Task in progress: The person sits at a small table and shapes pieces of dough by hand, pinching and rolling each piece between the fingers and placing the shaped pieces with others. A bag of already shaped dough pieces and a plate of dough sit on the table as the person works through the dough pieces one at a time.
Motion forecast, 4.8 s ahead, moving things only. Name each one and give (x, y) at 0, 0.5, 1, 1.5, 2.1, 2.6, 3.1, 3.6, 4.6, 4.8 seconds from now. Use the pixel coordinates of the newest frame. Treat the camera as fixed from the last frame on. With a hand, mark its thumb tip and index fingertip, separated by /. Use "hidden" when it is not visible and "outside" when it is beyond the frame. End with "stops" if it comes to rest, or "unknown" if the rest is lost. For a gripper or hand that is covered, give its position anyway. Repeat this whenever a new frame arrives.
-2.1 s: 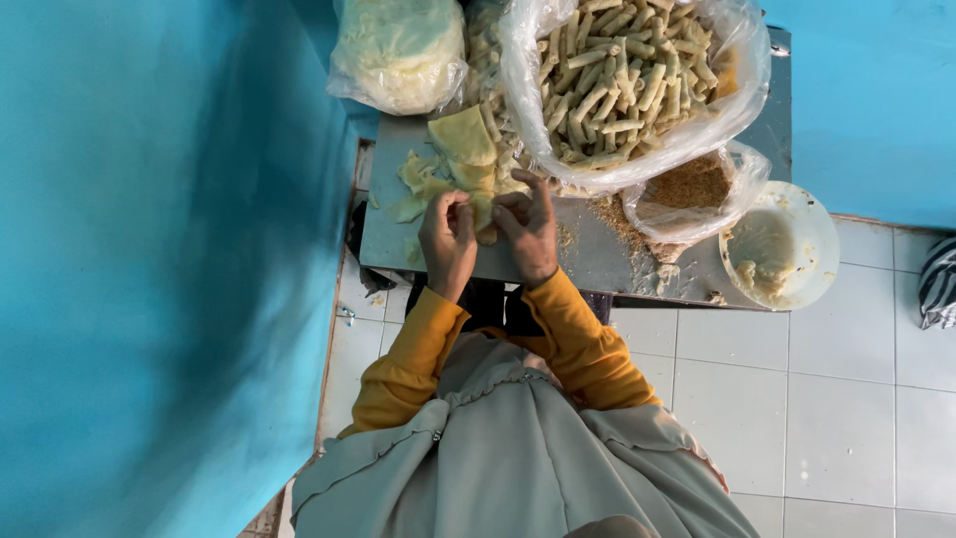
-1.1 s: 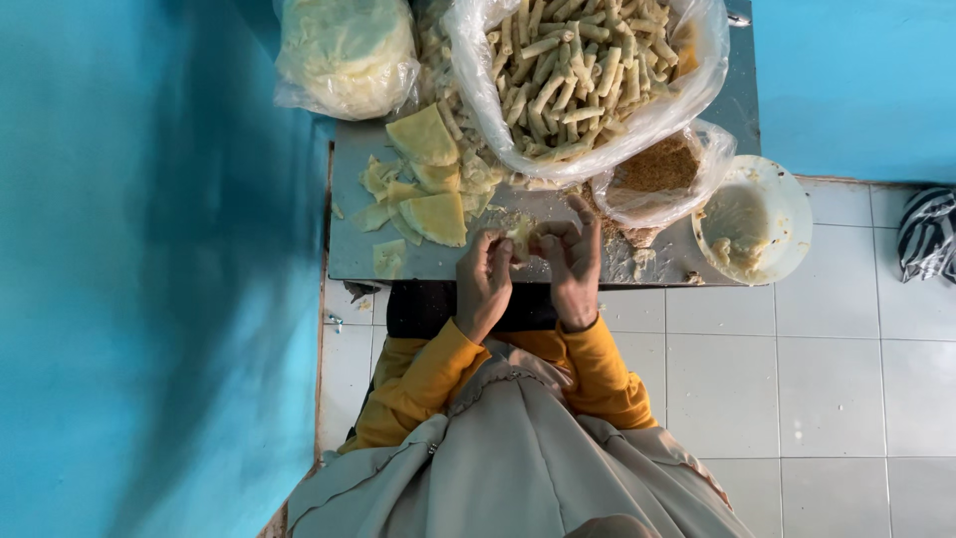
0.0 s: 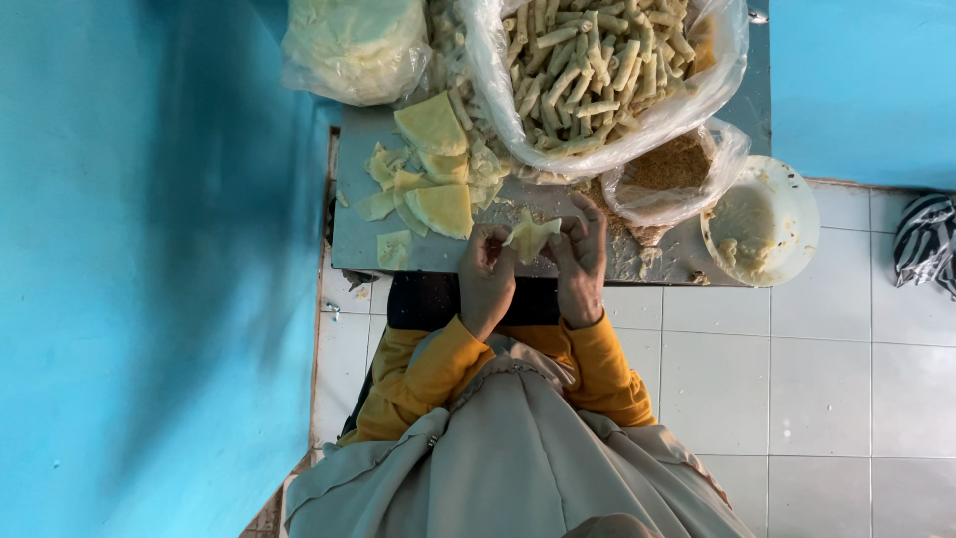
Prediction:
thin yellow dough wrapper: (530, 236) (590, 216) (505, 242) (505, 242) (491, 242) (492, 246) (498, 242) (495, 238) (481, 229) (464, 239)
thin yellow dough wrapper: hidden (448, 202) (416, 186) stops
left hand: (516, 241)/(512, 237) (450, 202)/(447, 196) (492, 280)/(488, 261) (482, 274)/(474, 263) (468, 264)/(473, 255) (474, 268)/(478, 253) (476, 269)/(481, 253) (474, 265)/(473, 255) (459, 245)/(441, 231) (457, 245)/(442, 231)
right hand: (553, 237)/(576, 196) (588, 223)/(630, 182) (626, 271)/(606, 247) (674, 290)/(650, 245) (526, 250)/(490, 218) (521, 249)/(485, 214) (535, 239)/(500, 208) (625, 215)/(585, 204) (567, 190)/(574, 177) (477, 238)/(473, 229)

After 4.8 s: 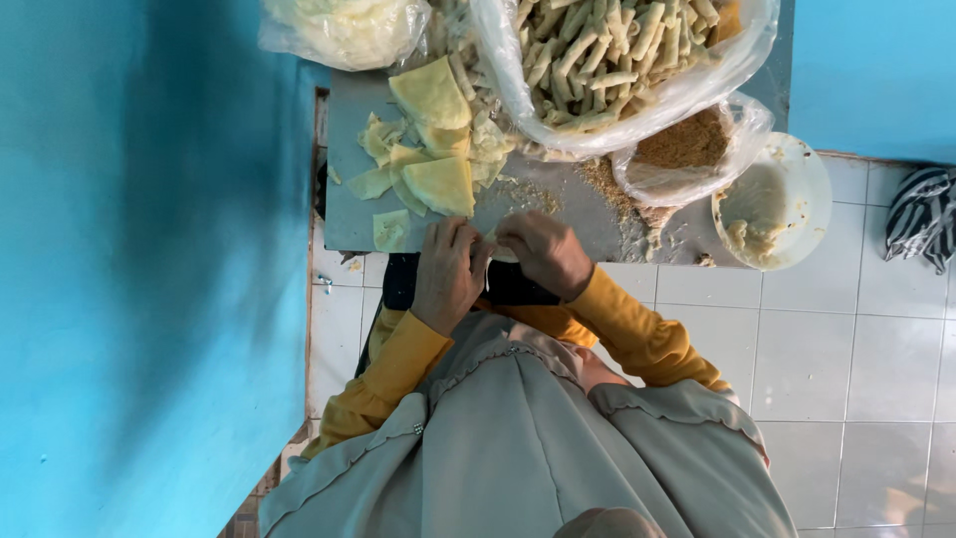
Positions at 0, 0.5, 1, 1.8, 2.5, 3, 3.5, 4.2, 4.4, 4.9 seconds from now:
thin yellow dough wrapper: (500, 248) (512, 238) (511, 236) (507, 230) (507, 225) (510, 231) (509, 239) hidden hidden hidden
left hand: (490, 249)/(478, 238) (490, 246)/(481, 243) (501, 265)/(504, 245) (497, 250)/(502, 238) (505, 238)/(500, 232) (498, 243)/(501, 235) (498, 266)/(498, 237) (423, 213)/(417, 177) (422, 212)/(415, 180) (437, 206)/(410, 176)
right hand: (507, 242)/(503, 235) (543, 245)/(541, 232) (540, 242)/(536, 204) (513, 242)/(505, 202) (518, 233)/(513, 187) (528, 235)/(517, 194) (526, 254)/(520, 220) (552, 186)/(539, 155) (629, 120)/(616, 71) (461, 191)/(460, 149)

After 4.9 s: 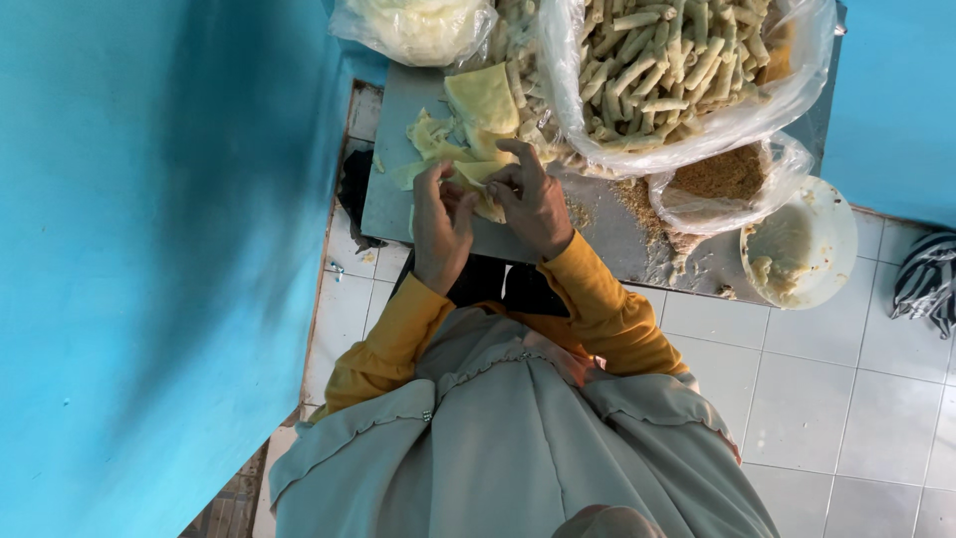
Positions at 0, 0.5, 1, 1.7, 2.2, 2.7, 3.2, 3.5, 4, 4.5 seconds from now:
thin yellow dough wrapper: (476, 179) (530, 212) (540, 227) (532, 246) (557, 242) (536, 236) (542, 244) stops
thin yellow dough wrapper: hidden hidden hidden (523, 234) (521, 234) (466, 184) stops
left hand: (471, 197)/(450, 163) (515, 211)/(517, 190) (531, 233)/(531, 219) (525, 236)/(522, 231) (506, 222)/(508, 217) (460, 198)/(462, 169) (514, 274)/(516, 253) (515, 272)/(520, 251) (516, 270)/(522, 257) (522, 273)/(522, 260)
right hand: (497, 186)/(503, 144) (549, 201)/(572, 163) (551, 226)/(571, 190) (549, 241)/(566, 206) (572, 245)/(574, 214) (540, 257)/(536, 248) (705, 301)/(686, 271) (696, 308)/(679, 268) (592, 265)/(566, 235) (572, 246)/(553, 217)

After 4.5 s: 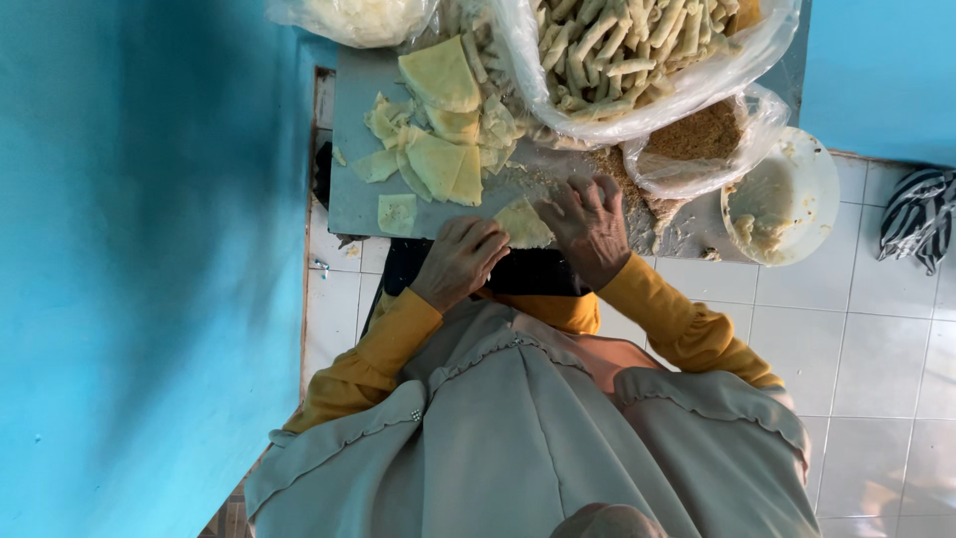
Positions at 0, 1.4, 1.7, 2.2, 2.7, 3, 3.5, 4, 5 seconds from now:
thin yellow dough wrapper: (523, 224) (521, 226) (504, 227) (514, 224) (513, 223) (510, 223) (507, 217) (512, 217) (517, 217)
left hand: (506, 252)/(504, 239) (491, 232)/(484, 223) (488, 234)/(480, 221) (483, 233)/(481, 228) (494, 258)/(505, 234) (489, 254)/(503, 235) (501, 243)/(508, 229) (501, 218)/(503, 211) (500, 235)/(501, 223)
right hand: (554, 220)/(532, 192) (661, 159)/(678, 141) (508, 227)/(512, 218) (548, 245)/(544, 230) (541, 238)/(536, 214) (527, 252)/(529, 216) (522, 228)/(525, 196) (524, 221)/(519, 178) (531, 224)/(526, 188)

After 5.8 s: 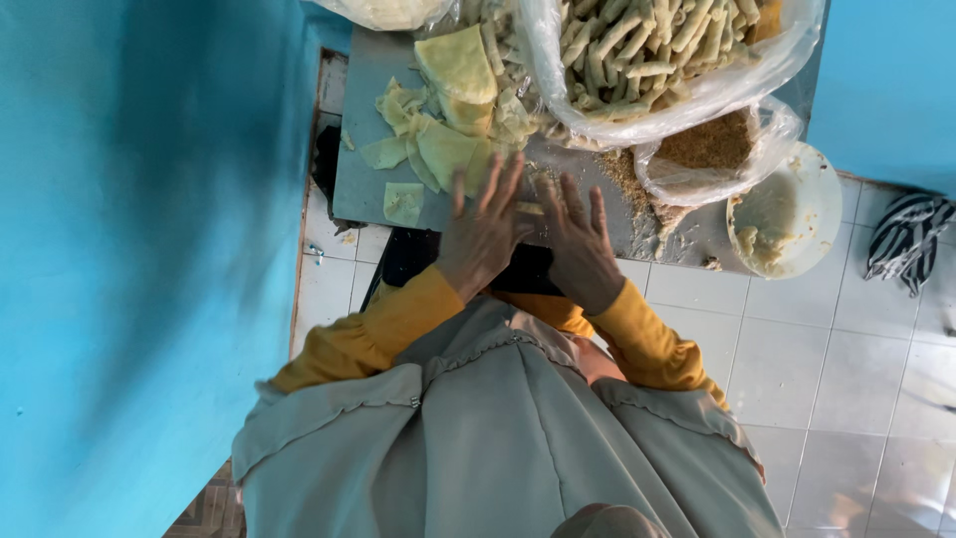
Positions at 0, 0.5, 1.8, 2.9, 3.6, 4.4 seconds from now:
thin yellow dough wrapper: (448, 154) (448, 154) (522, 217) (521, 224) stops
left hand: (532, 226)/(524, 185) (418, 176)/(418, 142) (505, 241)/(512, 205) (496, 246)/(501, 225) stops
right hand: (555, 236)/(548, 184) (679, 106)/(671, 78) (551, 226)/(533, 207) (676, 271)/(662, 237) (681, 260)/(653, 249) (556, 227)/(521, 191)

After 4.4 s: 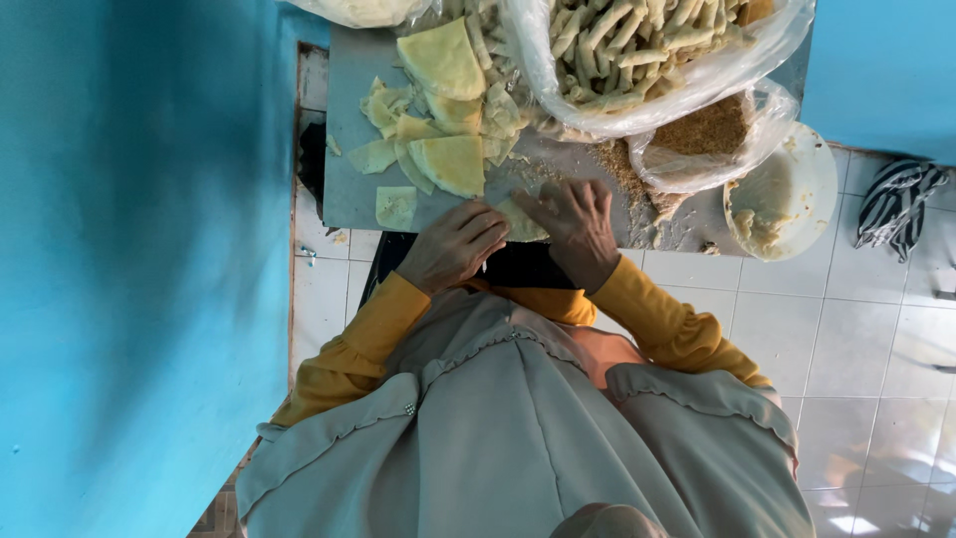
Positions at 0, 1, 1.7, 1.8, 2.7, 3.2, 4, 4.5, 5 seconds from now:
thin yellow dough wrapper: (518, 221) (523, 218) (516, 217) (516, 216) (516, 212) (514, 210) (513, 203) (515, 196) (521, 194)
left hand: (499, 244)/(504, 227) (501, 243)/(505, 226) (490, 226)/(479, 215) (491, 225)/(478, 215) (492, 222)/(488, 214) (495, 244)/(507, 216) (502, 235)/(511, 211) (507, 208)/(503, 192) (502, 210)/(503, 204)
right hand: (556, 223)/(520, 190) (685, 122)/(694, 118) (668, 153)/(685, 133) (609, 184)/(620, 168) (546, 226)/(545, 215) (539, 229)/(532, 207) (525, 218)/(525, 187) (532, 204)/(532, 161) (530, 208)/(536, 166)

